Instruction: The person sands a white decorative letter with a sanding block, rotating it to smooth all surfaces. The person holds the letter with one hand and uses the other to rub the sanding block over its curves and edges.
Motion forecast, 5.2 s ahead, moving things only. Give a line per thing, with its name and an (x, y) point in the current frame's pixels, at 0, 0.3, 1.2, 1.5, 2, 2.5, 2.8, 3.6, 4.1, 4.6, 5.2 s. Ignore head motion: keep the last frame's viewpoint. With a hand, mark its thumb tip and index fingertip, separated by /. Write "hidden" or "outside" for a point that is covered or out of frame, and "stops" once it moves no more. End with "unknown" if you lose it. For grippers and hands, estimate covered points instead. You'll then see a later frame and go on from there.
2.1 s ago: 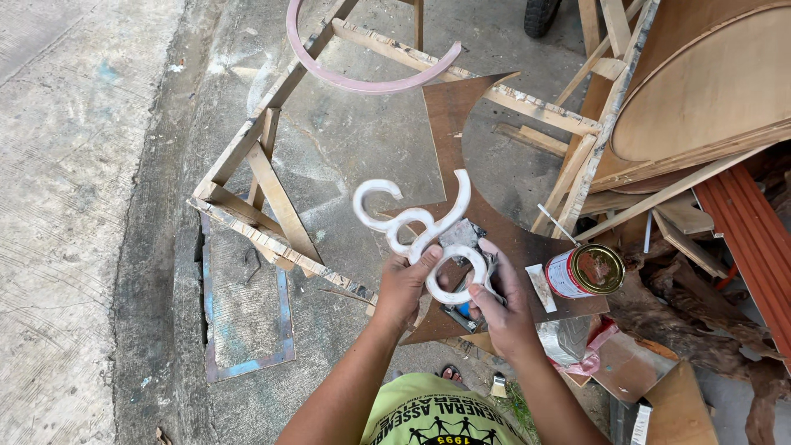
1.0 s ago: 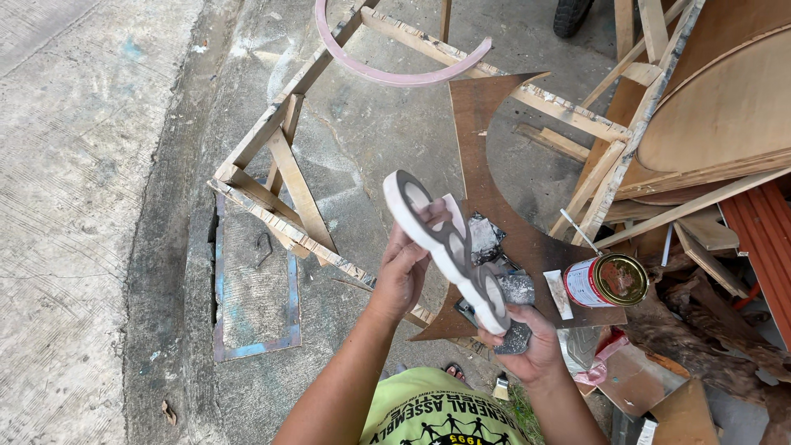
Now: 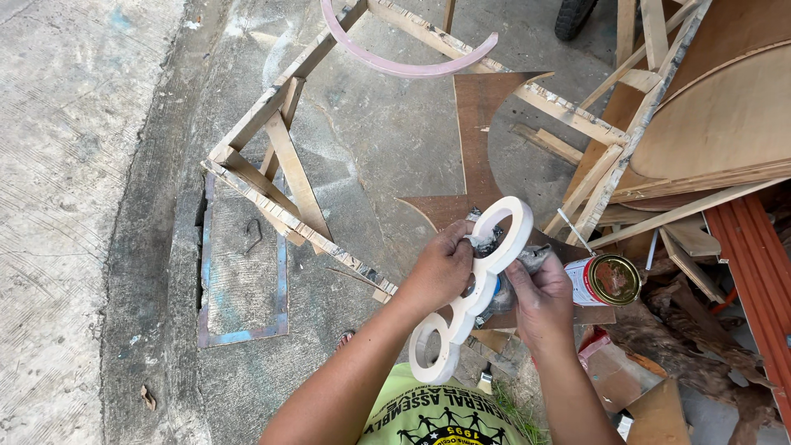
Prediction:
white decorative letter cutout: (473, 289) (497, 312) (506, 310) (517, 305) (507, 313) (424, 208) (456, 227) (474, 215) (498, 208) (507, 230) (504, 248)
gray sanding block: (531, 261) (505, 261) (534, 257) (520, 246) (521, 261) (531, 302) (540, 277) (570, 245) (506, 270) (474, 280) (479, 280)
left hand: (467, 247)/(489, 243) (491, 261)/(509, 247) (479, 302)/(509, 257) (507, 286)/(502, 246) (498, 287)/(502, 245) (411, 213)/(395, 199) (447, 236)/(443, 220) (412, 252)/(413, 250) (438, 249)/(444, 254) (447, 268)/(451, 262) (458, 274)/(453, 268)
right hand: (505, 257)/(514, 247) (507, 258)/(519, 252) (512, 255)/(509, 259) (506, 252)/(512, 254) (496, 258)/(508, 255) (518, 271)/(524, 249) (525, 259)/(535, 250) (570, 238)/(578, 224) (511, 270)/(518, 261) (468, 300)/(475, 262) (478, 311)/(473, 261)

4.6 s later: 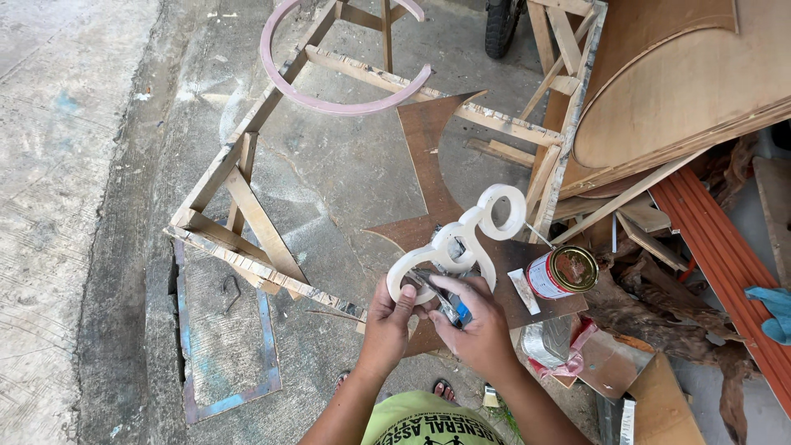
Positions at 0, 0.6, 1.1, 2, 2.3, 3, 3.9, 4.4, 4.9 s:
white decorative letter cutout: (460, 242) (460, 259) (468, 260) (479, 256) (484, 258) (486, 255) (494, 263) stops
gray sanding block: (438, 294) (445, 294) (445, 297) (450, 302) (447, 302) (452, 304) (453, 298) stops
left hand: (412, 288)/(416, 282) (422, 292)/(417, 287) (430, 290)/(418, 290) (437, 285)/(429, 283) (444, 288)/(436, 281) (448, 286)/(441, 280) (447, 290)/(439, 285) (451, 294)/(438, 289) (446, 289)/(437, 286)
right hand: (436, 314)/(434, 277) (450, 323)/(436, 277) (459, 319)/(441, 276) (458, 319)/(450, 277) (462, 306)/(448, 280) (469, 314)/(456, 276) (461, 302)/(448, 264) (464, 309)/(448, 277) (469, 316)/(451, 270)

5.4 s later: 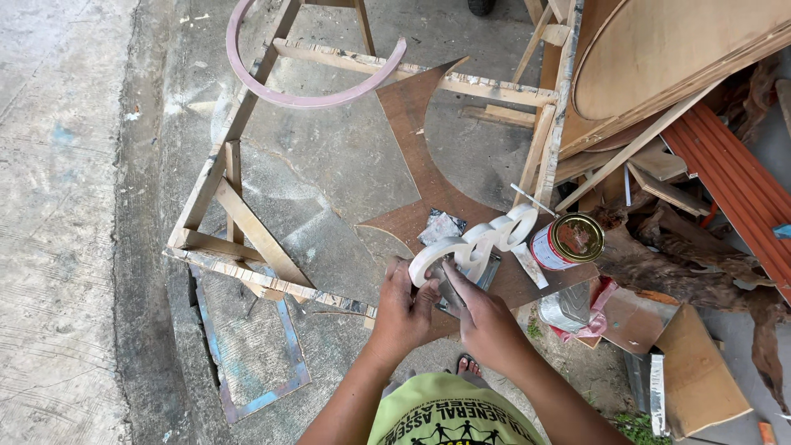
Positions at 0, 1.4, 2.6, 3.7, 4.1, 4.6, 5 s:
white decorative letter cutout: (477, 244) (481, 262) (471, 240) (452, 213) (457, 214) (467, 223) (451, 220)
gray sanding block: (450, 289) (446, 291) (444, 275) (436, 247) (441, 251) (439, 243) (434, 240)
left hand: (435, 277)/(425, 278) (439, 283)/(438, 256) (427, 267)/(423, 254) (420, 254)/(418, 255) (419, 252)/(416, 251) (431, 256)/(427, 254) (429, 254)/(425, 252)
right hand: (471, 310)/(444, 265) (463, 293)/(446, 275) (457, 300)/(440, 254) (451, 279)/(442, 239) (460, 279)/(444, 240) (468, 273)/(439, 239) (461, 280)/(439, 238)

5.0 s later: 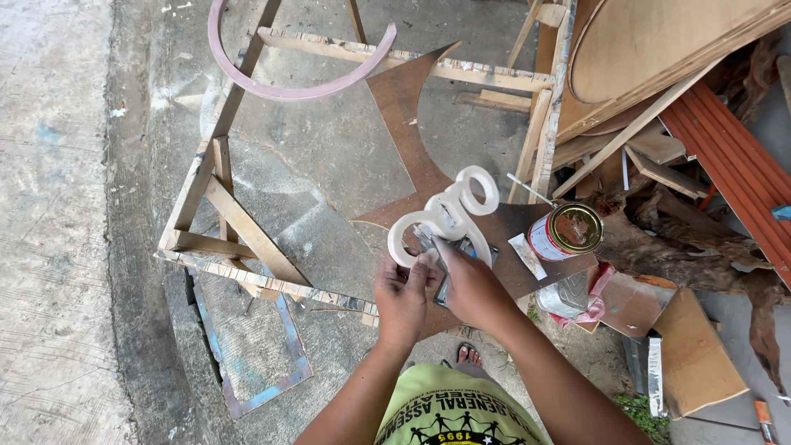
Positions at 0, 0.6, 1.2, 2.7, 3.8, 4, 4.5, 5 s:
white decorative letter cutout: (447, 219) (470, 227) (459, 230) (422, 231) (315, 329) (338, 315) (365, 300) (360, 300)
gray sanding block: (430, 240) (435, 249) (430, 262) (491, 231) (377, 283) (387, 299) (416, 287) (422, 271)
left hand: (425, 254)/(421, 252) (426, 261)/(424, 257) (413, 265)/(412, 259) (372, 264)/(383, 239) (344, 323)/(341, 315) (364, 311)/(361, 302) (391, 294)/(384, 288) (389, 289)/(380, 293)
right hand: (458, 280)/(435, 237) (455, 276)/(436, 245) (468, 297)/(439, 262) (506, 234)/(505, 225) (390, 295)/(379, 277) (384, 313)/(383, 277) (424, 274)/(409, 267) (434, 249)/(414, 256)

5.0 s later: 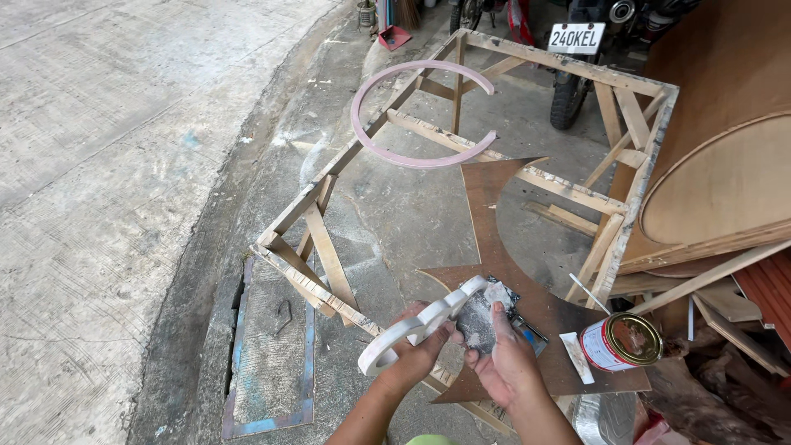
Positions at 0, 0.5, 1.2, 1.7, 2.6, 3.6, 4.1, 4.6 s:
white decorative letter cutout: (424, 323) (418, 309) (410, 308) (418, 309) (422, 292) (434, 311) (428, 297) (429, 295)
gray sanding block: (481, 320) (465, 312) (468, 306) (471, 300) (492, 301) (472, 328) (471, 313) (483, 333)
left hand: (451, 321)/(443, 323) (440, 317)/(405, 304) (440, 314)/(428, 308) (444, 309)/(430, 303) (444, 311)/(433, 300) (447, 332)/(439, 318) (450, 320)/(433, 303) (450, 308)/(446, 292)
right hand: (496, 303)/(477, 305) (476, 335)/(460, 304) (461, 308)/(459, 290) (466, 312)/(458, 296) (496, 315)/(497, 295) (483, 344)/(463, 335) (488, 332)/(472, 325) (507, 333)/(482, 335)

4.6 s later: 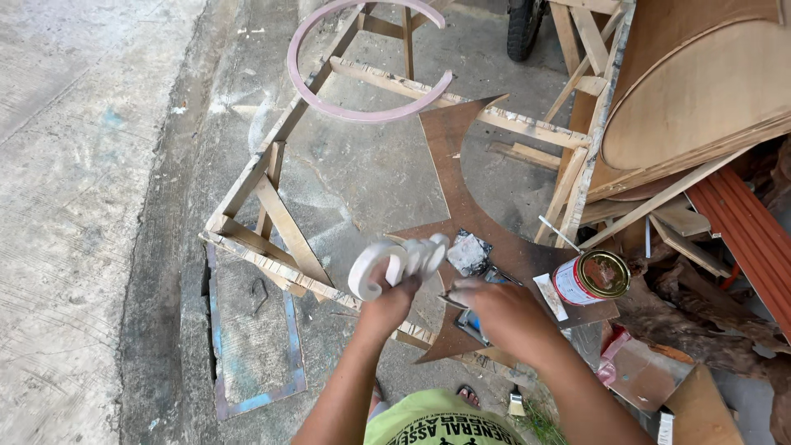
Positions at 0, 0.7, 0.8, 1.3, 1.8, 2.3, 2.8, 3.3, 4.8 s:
white decorative letter cutout: (398, 263) (405, 274) (402, 273) (407, 285) (411, 293) (404, 291) (408, 287) (429, 291) (456, 293)
gray sanding block: (459, 297) (480, 287) (474, 283) (464, 305) (486, 302) (479, 312) (487, 316) (481, 309) (478, 292)
left hand: (421, 274)/(416, 257) (427, 298)/(428, 275) (433, 291)/(433, 275) (435, 295)/(437, 276) (450, 304)/(441, 283) (439, 301)/(419, 286) (461, 297)/(450, 280) (469, 309)/(462, 292) (470, 305)/(458, 259)
right hand: (483, 295)/(457, 298) (492, 288)/(478, 264) (483, 297)/(469, 270) (455, 310)/(483, 254) (476, 305)/(492, 280) (478, 317)/(476, 306) (475, 322)/(475, 321) (474, 317)/(460, 291) (460, 289)/(466, 287)

